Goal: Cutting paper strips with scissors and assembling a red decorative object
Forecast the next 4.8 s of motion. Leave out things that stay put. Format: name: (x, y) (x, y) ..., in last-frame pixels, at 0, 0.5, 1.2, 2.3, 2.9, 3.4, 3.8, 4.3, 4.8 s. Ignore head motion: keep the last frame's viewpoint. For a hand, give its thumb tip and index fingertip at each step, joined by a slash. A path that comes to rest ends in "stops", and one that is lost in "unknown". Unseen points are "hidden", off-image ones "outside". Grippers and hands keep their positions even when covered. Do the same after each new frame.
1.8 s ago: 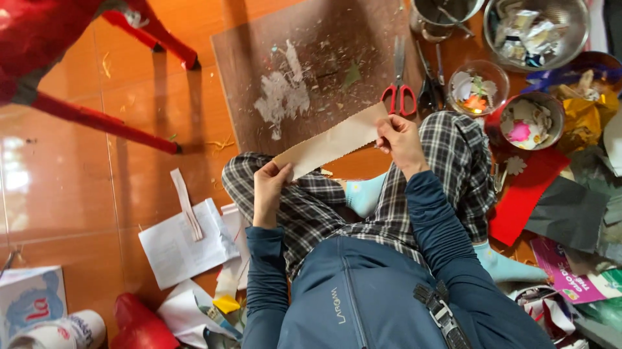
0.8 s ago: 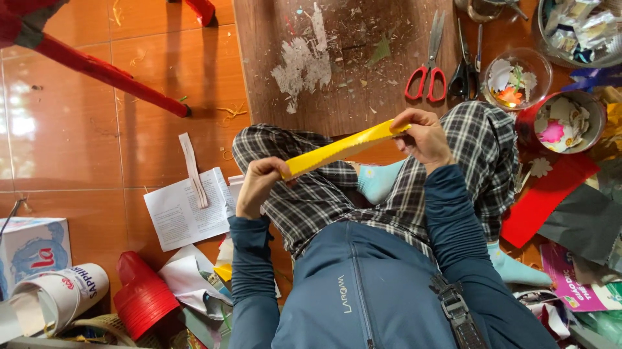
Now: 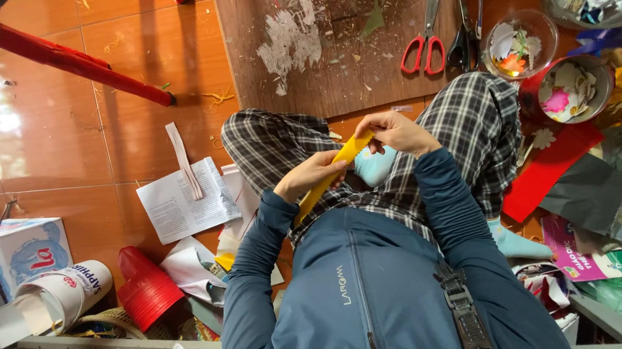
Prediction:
yellow paper strip: (332, 174) (334, 156) (333, 159) (342, 138) (366, 103) (390, 91) (385, 97) (372, 100) (370, 94)
left hand: (348, 160)/(348, 168) (346, 143)/(347, 145) (339, 134)/(344, 145) (339, 129)/(348, 138) (342, 130)/(350, 137) (345, 152)/(343, 117) (332, 148)/(350, 130) (343, 128)/(349, 129) (348, 129)/(355, 138)
right hand: (373, 131)/(358, 135) (335, 131)/(336, 123) (338, 122)/(340, 121) (345, 104)/(349, 103) (342, 115)/(346, 115) (355, 103)/(361, 103) (353, 106)/(358, 105) (339, 120)/(345, 114) (339, 121)/(344, 117)

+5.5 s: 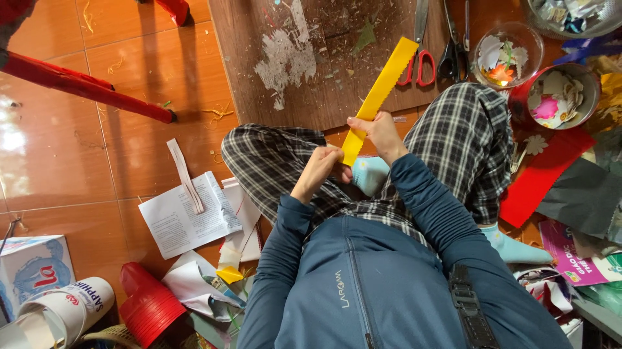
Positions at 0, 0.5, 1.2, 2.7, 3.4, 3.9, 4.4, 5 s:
yellow paper strip: (376, 100) (365, 102) (358, 126) (345, 177) (334, 177) (337, 173) (332, 125) (326, 112)
left hand: (341, 154)/(347, 162) (350, 141)/(357, 144) (329, 151)/(335, 152) (337, 175)/(333, 187) (327, 181)/(327, 195) (336, 162)/(339, 178) (307, 134)/(312, 142) (299, 87)/(308, 84)
right hand: (349, 120)/(355, 116) (340, 129)/(343, 123) (375, 97)/(380, 89) (340, 169)/(352, 165) (391, 128)/(391, 128) (337, 155)/(342, 155) (356, 116)/(360, 123) (343, 113)/(356, 127)

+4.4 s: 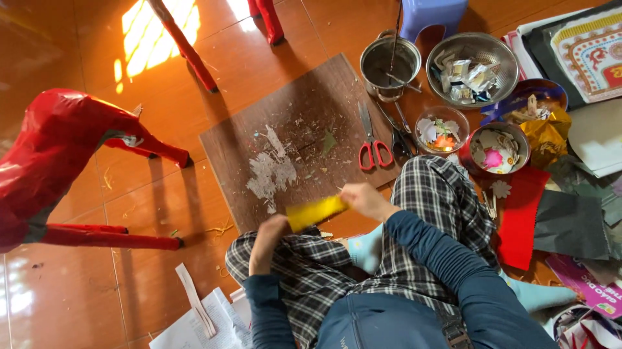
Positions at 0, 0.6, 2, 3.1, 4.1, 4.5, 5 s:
yellow paper strip: (316, 211) (310, 200) (308, 215) (279, 223) (274, 225) (276, 215) (270, 210)
black pinking shears: (398, 139) (398, 139) (353, 141) (289, 233) (291, 241) (285, 235) (286, 241)
left hand: (296, 224)/(301, 229) (284, 184)/(291, 180) (281, 193)/(286, 189) (262, 200)/(272, 207) (257, 203)/(267, 214) stops
right hand: (335, 200)/(340, 205) (325, 199)/(338, 208) (358, 153)/(364, 133) (302, 247)/(291, 214) (302, 258)/(291, 221) (297, 246)/(289, 220) (295, 249)/(287, 223)

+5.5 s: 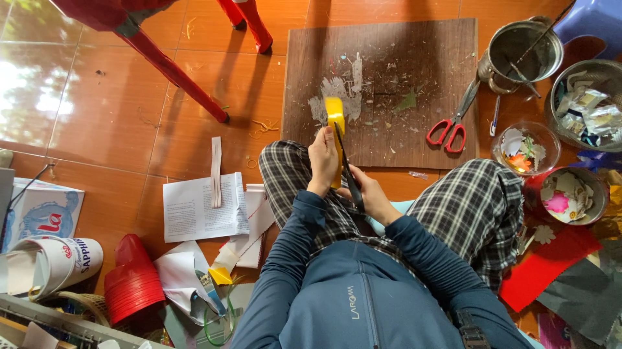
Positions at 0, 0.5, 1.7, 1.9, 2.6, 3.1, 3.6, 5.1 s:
yellow paper strip: (336, 136) (337, 133) (331, 134) (327, 135) (240, 123) (238, 176) (223, 181) (223, 181)
black pinking shears: (348, 173) (352, 178) (350, 180) (351, 182) (369, 171) (372, 178) (447, 125) (446, 143)
left hand: (329, 128)/(335, 144) (332, 127)/(334, 145) (323, 129)/(330, 142) (319, 129)/(326, 140) (230, 132)/(230, 125) (228, 198)/(230, 205) (175, 195)/(202, 177) (259, 204)/(252, 197)
right hand: (334, 193)/(341, 164) (336, 199)/(346, 162) (339, 201)/(343, 168) (340, 201)/(346, 169) (364, 196)/(363, 170) (368, 197)/(372, 171) (438, 141)/(448, 127) unknown

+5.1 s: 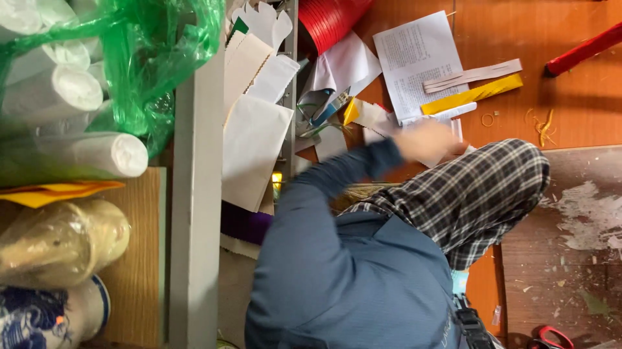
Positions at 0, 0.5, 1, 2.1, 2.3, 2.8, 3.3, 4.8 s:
black pinking shears: (537, 344) (537, 344) (537, 344) (537, 344) (537, 344) (537, 344) (525, 346) outside
white folded paper sheet: (253, 152) (253, 152) (234, 110) (588, 284) (565, 280) (596, 273) (612, 272) (596, 274)
left hand: (446, 154)/(454, 142) (292, 88)/(291, 80) (301, 53)/(296, 60) (575, 206)/(604, 182) (493, 224)/(514, 212) (523, 231)/(526, 221) (535, 234)/(530, 220) (521, 233)/(518, 224)

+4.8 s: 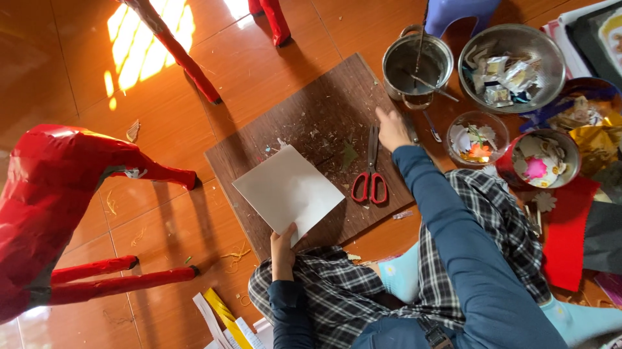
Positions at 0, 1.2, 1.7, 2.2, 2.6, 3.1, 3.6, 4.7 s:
black pinking shears: (406, 131) (404, 129) (400, 131) (413, 160) stops
red-handled scissors: (370, 173) (370, 173) (370, 173) (365, 175) (362, 182) (346, 228) (325, 218) (319, 206)
white folded paper sheet: (288, 192) (289, 192) (289, 194) (266, 173) (282, 184) stops
left hand: (293, 220)/(288, 220) (293, 221)/(290, 220) (293, 221)/(289, 220) (284, 207)/(282, 206) (284, 218)/(280, 216) (280, 221)/(270, 214) stops
right hand: (381, 124)/(375, 111) (383, 120)/(377, 105) (379, 120)/(374, 104) (366, 182)/(368, 177) (372, 198)/(371, 179) (362, 228)/(365, 225) (336, 224)/(338, 225) (337, 214)/(339, 216)

